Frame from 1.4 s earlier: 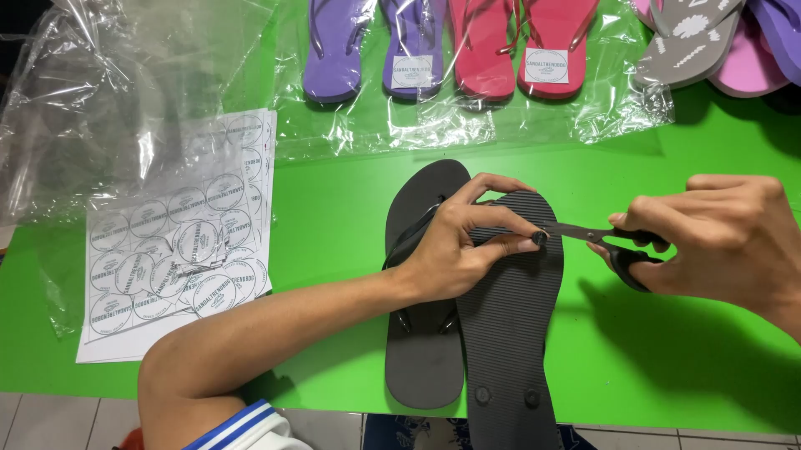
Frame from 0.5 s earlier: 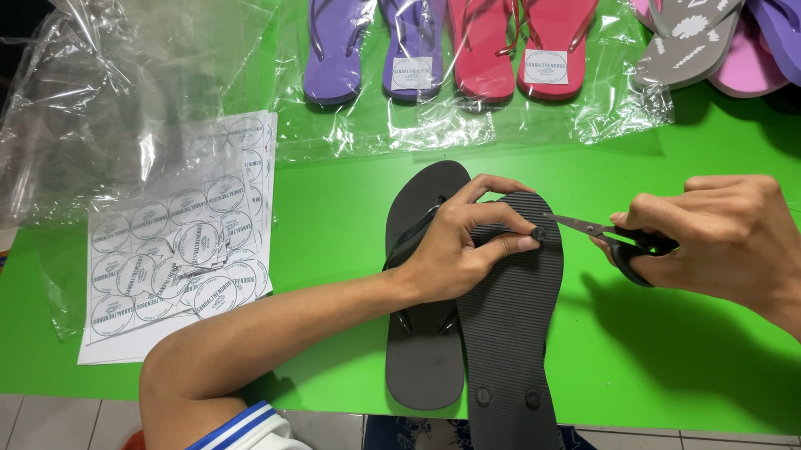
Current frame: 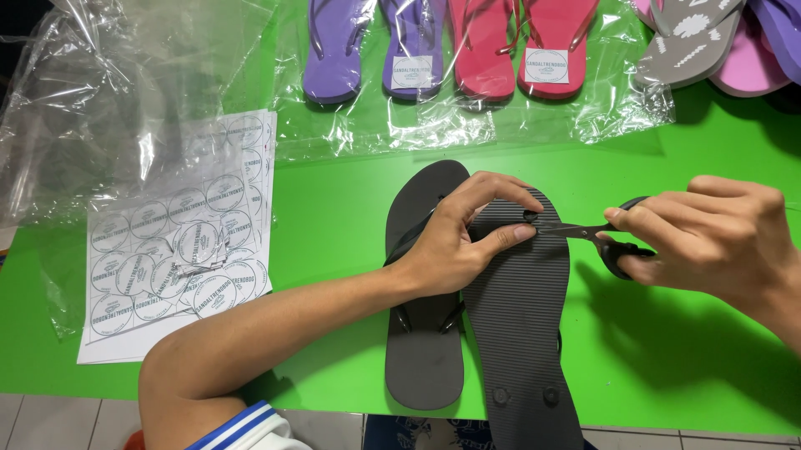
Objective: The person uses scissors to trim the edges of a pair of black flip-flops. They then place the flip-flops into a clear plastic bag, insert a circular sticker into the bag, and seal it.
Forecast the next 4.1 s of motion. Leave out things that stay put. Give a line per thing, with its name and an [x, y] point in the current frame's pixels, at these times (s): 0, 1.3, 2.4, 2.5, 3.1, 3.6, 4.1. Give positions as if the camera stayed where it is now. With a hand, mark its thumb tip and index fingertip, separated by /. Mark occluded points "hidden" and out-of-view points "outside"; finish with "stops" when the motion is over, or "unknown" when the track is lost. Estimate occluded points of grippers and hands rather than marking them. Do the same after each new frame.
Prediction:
black-handled scissors: [601, 233] [594, 215] [598, 207] [603, 205] [594, 224] [598, 228] [598, 234]
left hand: [531, 229]/[537, 210] [531, 232]/[527, 218] [521, 216]/[526, 218] [520, 216]/[525, 218] [524, 220]/[531, 217] stops
right hand: [611, 231]/[619, 221] [585, 194]/[622, 221] [587, 182]/[628, 213] [599, 198]/[617, 189] [602, 218]/[609, 210] [610, 225]/[613, 217] [616, 227]/[617, 220]

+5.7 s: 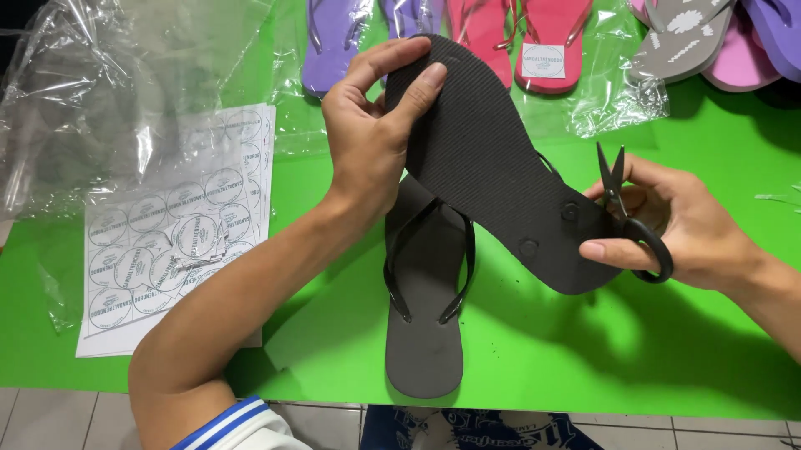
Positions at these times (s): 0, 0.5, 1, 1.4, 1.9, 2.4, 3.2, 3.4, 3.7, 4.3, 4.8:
black-handled scissors: [622, 215] [627, 208] [618, 211] [593, 236] [595, 249] [589, 244] [577, 249] [575, 247] [585, 244] [587, 243] [582, 249]
black flip-flop with size sticker: [488, 169] [505, 128] [499, 136] [475, 157] [484, 166] [441, 144] [444, 156] [443, 156] [443, 149] [444, 142] [460, 138]
left hand: [439, 71]/[426, 47] [511, 163]/[516, 137] [527, 213]/[527, 208] [536, 229]/[533, 192] [528, 240]/[538, 219] [510, 190]/[507, 175] [509, 218]/[516, 197] [510, 218]/[516, 196] [510, 210]/[516, 187] [523, 217]/[521, 195] [532, 228]/[524, 201]
right hand: [587, 255]/[591, 206] [580, 239]/[597, 194] [573, 242]/[589, 205] [555, 265]/[582, 233] [559, 283]/[566, 249] [555, 268]/[588, 229] [551, 269]/[598, 245] [550, 266]/[596, 244] [554, 272]/[590, 247] [558, 270]/[602, 243] [559, 275]/[605, 243]

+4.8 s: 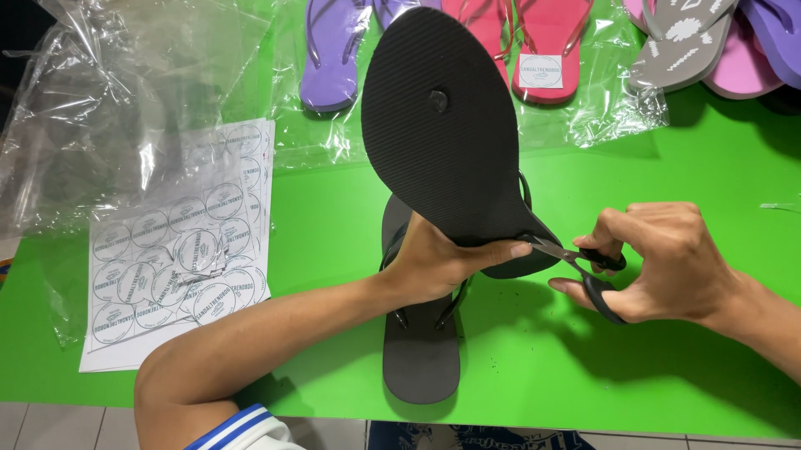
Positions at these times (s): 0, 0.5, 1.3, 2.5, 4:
black flip-flop with size sticker: [453, 156] [456, 154] [501, 142] [512, 146] [586, 133]
left hand: [527, 247]/[519, 219] [524, 250]/[515, 215] [524, 245]/[511, 232] [527, 252]/[518, 235] [525, 249]/[510, 243]
right hand: [559, 290]/[604, 258] [563, 293]/[603, 270] [550, 289]/[599, 271] [547, 292]/[601, 275] [556, 272]/[610, 267]

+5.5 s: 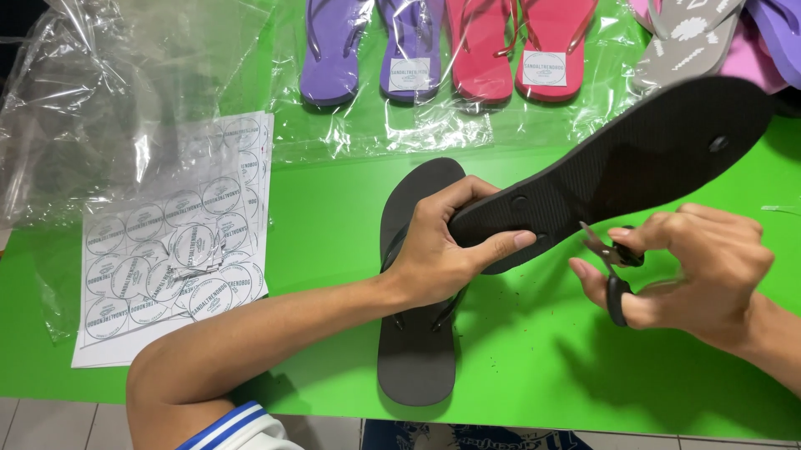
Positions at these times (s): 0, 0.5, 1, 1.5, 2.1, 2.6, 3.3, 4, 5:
black-handled scissors: [608, 260] [635, 222] [637, 215] [579, 271] [609, 253] [610, 267] [608, 256] [609, 248] [612, 247]
black flip-flop with size sticker: [607, 172] [585, 260] [571, 264] [504, 277] [497, 287] [498, 304] [485, 309] [488, 299] [490, 298]
black flip-flop: [418, 309] [418, 309] [418, 309] [416, 314] [406, 312] [406, 316] [414, 266] stops
left hand: [529, 239]/[506, 219] [534, 260]/[512, 255] [503, 190]/[502, 183] [538, 238]/[515, 202] [529, 242]/[525, 190] [541, 267]/[533, 250] [538, 277]/[521, 263] [538, 268]/[544, 242] [541, 267]/[544, 243]
right hand: [584, 261]/[629, 244] [593, 229]/[639, 188] [599, 259]/[616, 216] [543, 292]/[583, 267] [596, 299]/[626, 242] [601, 281]/[628, 246] [605, 236]/[634, 247] [604, 228]/[622, 242] [603, 228]/[630, 243]

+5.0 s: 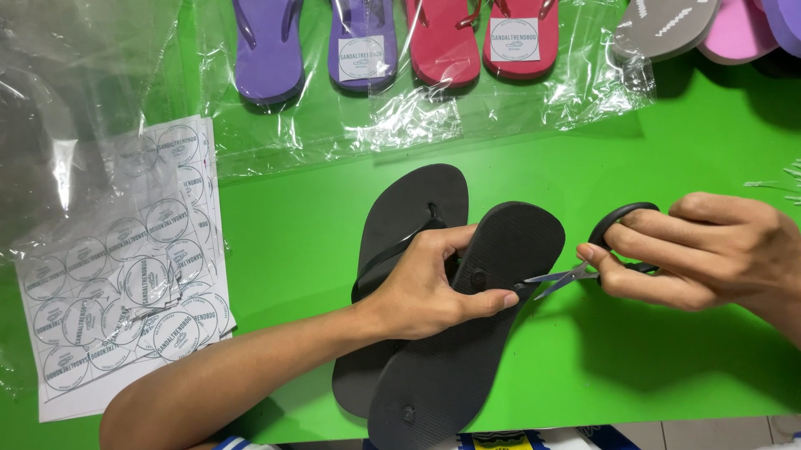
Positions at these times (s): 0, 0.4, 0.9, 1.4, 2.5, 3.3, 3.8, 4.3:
black-handled scissors: [591, 266] [581, 270] [577, 288] [565, 280] [680, 223] [675, 224] [691, 240] [728, 280]
black flip-flop with size sticker: [466, 330] [464, 331] [467, 336] [464, 328] [457, 304] [413, 185] [574, 296] [532, 231]
left hand: [517, 295]/[519, 264] [516, 297]/[515, 269] [515, 300]/[516, 263] [508, 293]/[508, 265] [485, 244]/[484, 217] [425, 191]/[394, 113] [587, 407]/[608, 405] [553, 294]/[491, 99]
right hand: [581, 246]/[609, 262] [573, 256]/[607, 271] [585, 306]/[591, 267] [564, 297]/[579, 258] [691, 267]/[664, 180] [711, 239]/[675, 189] [619, 233]/[590, 171] [591, 239]/[610, 137]

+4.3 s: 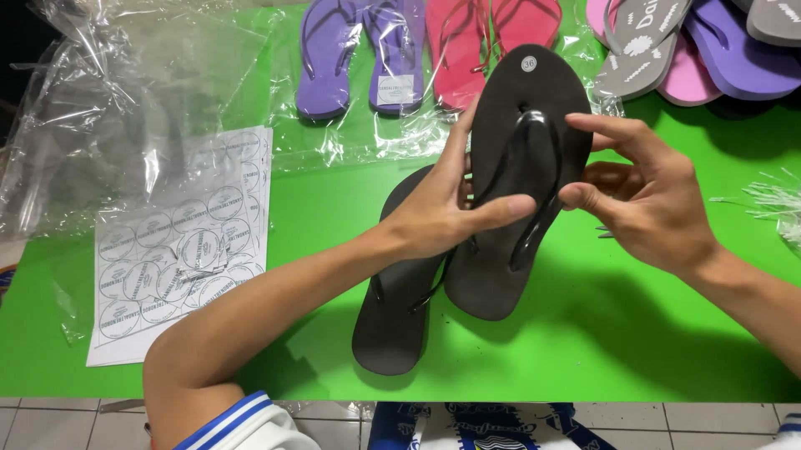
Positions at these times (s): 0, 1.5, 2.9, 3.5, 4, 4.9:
black flip-flop with size sticker: [518, 185] [488, 150] [468, 132] [497, 163] [463, 119] [588, 143]
left hand: [526, 201]/[490, 92] [469, 115]/[464, 92] [436, 106]/[434, 92] [481, 103]/[482, 56] [434, 66]/[427, 31] [433, 181]/[429, 153]
right hand: [564, 198]/[574, 122] [553, 186]/[538, 172] [531, 210]/[535, 145] [547, 274]/[512, 187] [506, 268]/[494, 221] [707, 75]/[701, 71]

